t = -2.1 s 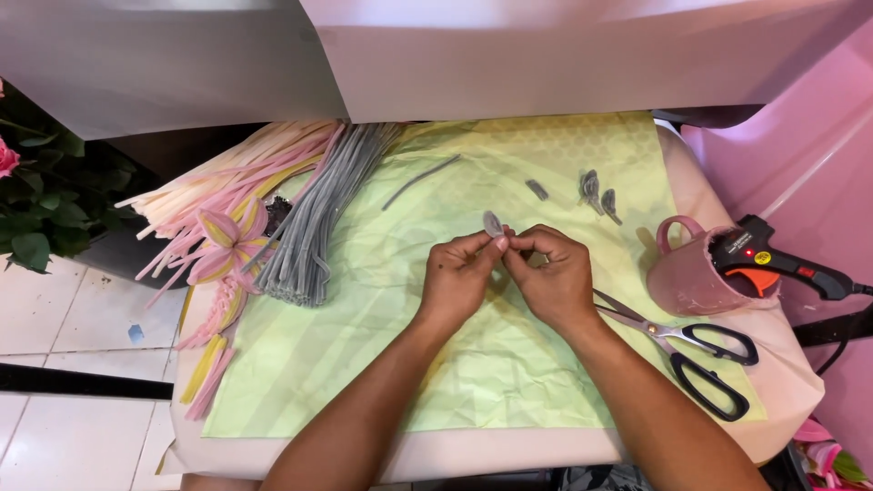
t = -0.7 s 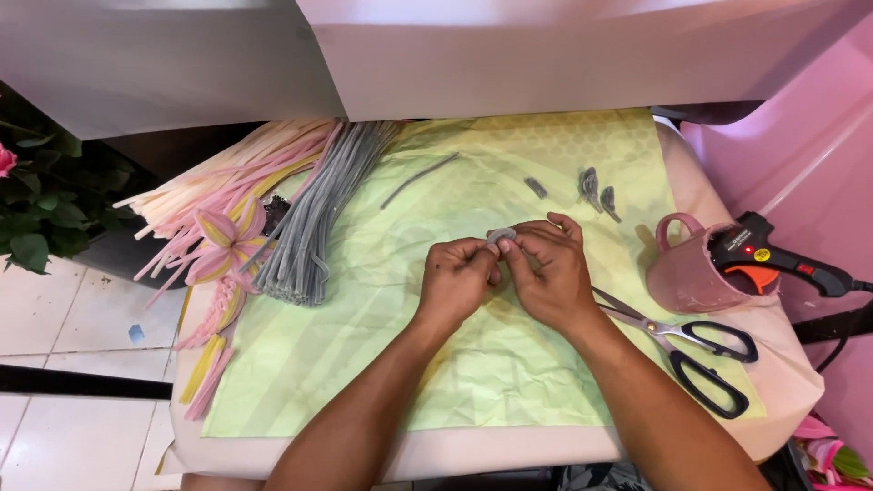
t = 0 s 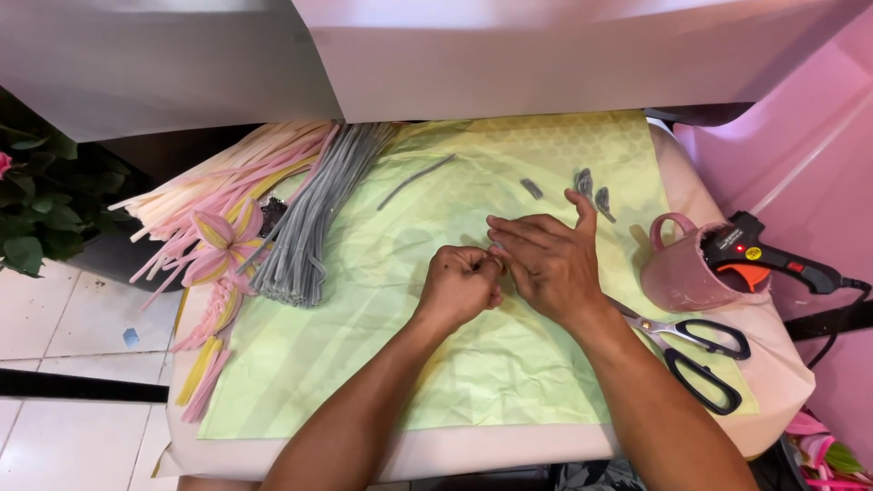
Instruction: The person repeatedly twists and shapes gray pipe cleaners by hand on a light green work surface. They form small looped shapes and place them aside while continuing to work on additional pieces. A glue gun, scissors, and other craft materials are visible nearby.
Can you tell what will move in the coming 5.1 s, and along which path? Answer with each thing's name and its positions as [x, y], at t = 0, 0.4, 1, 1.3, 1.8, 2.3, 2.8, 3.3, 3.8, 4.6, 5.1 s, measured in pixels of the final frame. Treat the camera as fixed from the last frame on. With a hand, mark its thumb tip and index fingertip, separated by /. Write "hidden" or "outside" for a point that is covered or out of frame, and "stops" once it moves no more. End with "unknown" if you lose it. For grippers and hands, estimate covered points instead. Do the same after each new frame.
small looped gray pipe cleaner petal: [505, 245] [510, 251] [508, 251] [508, 252] [501, 240] [494, 228] [498, 242] [489, 236] [493, 241] [492, 237] [490, 234]
left hand: [491, 262]/[505, 280] [492, 261]/[505, 280] [499, 259]/[509, 274] [492, 261]/[504, 279] [498, 262]/[507, 275] [473, 232]/[480, 216] [487, 233]/[497, 210] [476, 237]/[484, 208] [485, 239]/[492, 215] [482, 233]/[486, 209] [473, 231]/[478, 210]
right hand: [493, 245]/[489, 238] [497, 253]/[484, 241] [497, 245]/[495, 238] [500, 254]/[487, 245] [494, 243]/[494, 237] [527, 220]/[504, 239] [503, 245]/[499, 251] [491, 255]/[495, 229] [495, 247]/[494, 239] [495, 246]/[494, 229] [490, 253]/[501, 211]

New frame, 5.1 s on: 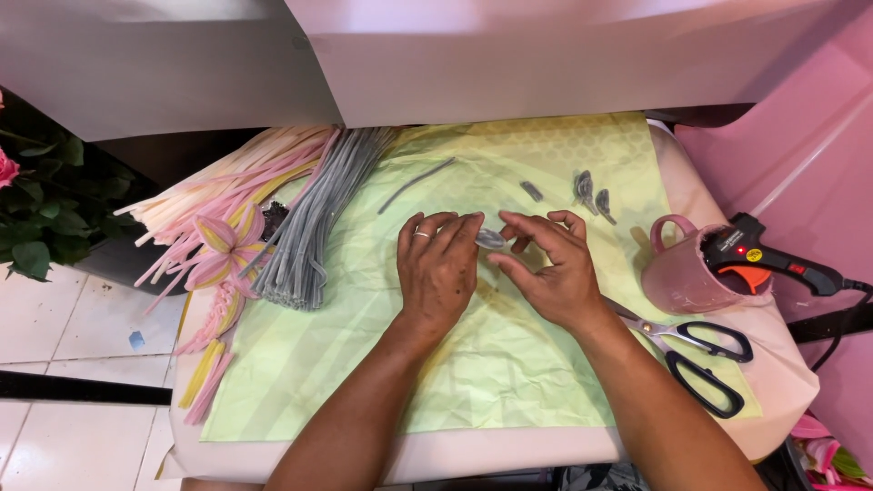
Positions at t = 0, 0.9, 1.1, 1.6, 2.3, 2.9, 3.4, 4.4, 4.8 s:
small looped gray pipe cleaner petal: [490, 239] [495, 243] [493, 244] [496, 247] [496, 250] [504, 247] [572, 196] hidden hidden
short gray pipe cleaner length: [413, 180] [413, 180] [413, 180] [413, 180] [413, 180] [413, 180] [413, 180] [523, 217] [550, 220]
left hand: [473, 235]/[478, 215] [483, 249]/[490, 247] [474, 248]/[486, 235] [477, 253]/[486, 240] [493, 261]/[493, 291] [492, 257]/[501, 282] [427, 224]/[422, 211] [484, 250]/[488, 244] [486, 257]/[491, 251]
right hand: [490, 257]/[501, 216] [516, 237]/[508, 262] [511, 250]/[503, 267] [505, 257]/[510, 260] [505, 252]/[504, 245] [502, 247]/[486, 242] [572, 212]/[583, 209] [551, 202]/[535, 197] [558, 199]/[556, 194]

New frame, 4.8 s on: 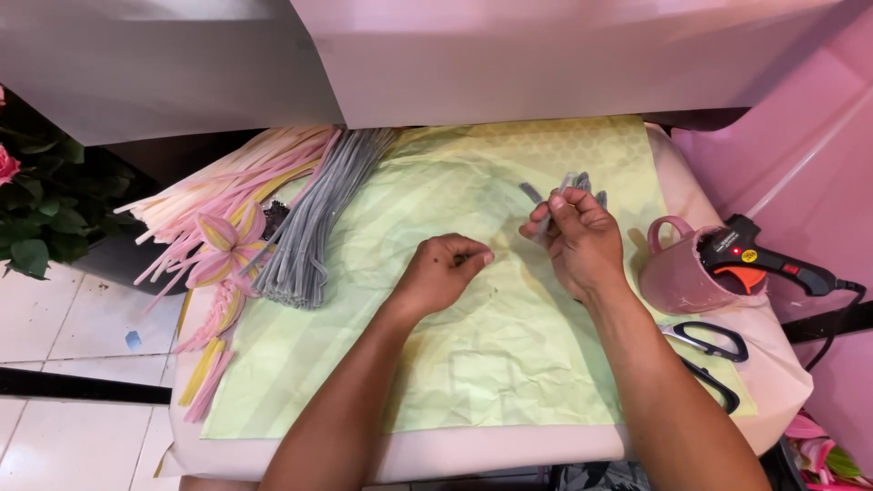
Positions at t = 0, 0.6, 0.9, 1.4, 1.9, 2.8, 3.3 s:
short gray pipe cleaner length: [548, 218] [496, 246] [505, 271] [546, 213] [509, 260] [504, 249] [476, 236]
left hand: [485, 256]/[490, 250] [485, 240]/[485, 238] [482, 247]/[483, 245] [501, 262]/[509, 260] [483, 240]/[484, 235] [476, 241]/[476, 241] [459, 229]/[459, 232]
right hand: [556, 199]/[554, 194] [499, 251]/[497, 248] [494, 262]/[493, 258] [572, 193]/[566, 186] [520, 235]/[518, 237] [484, 264]/[485, 227] [495, 246]/[487, 238]

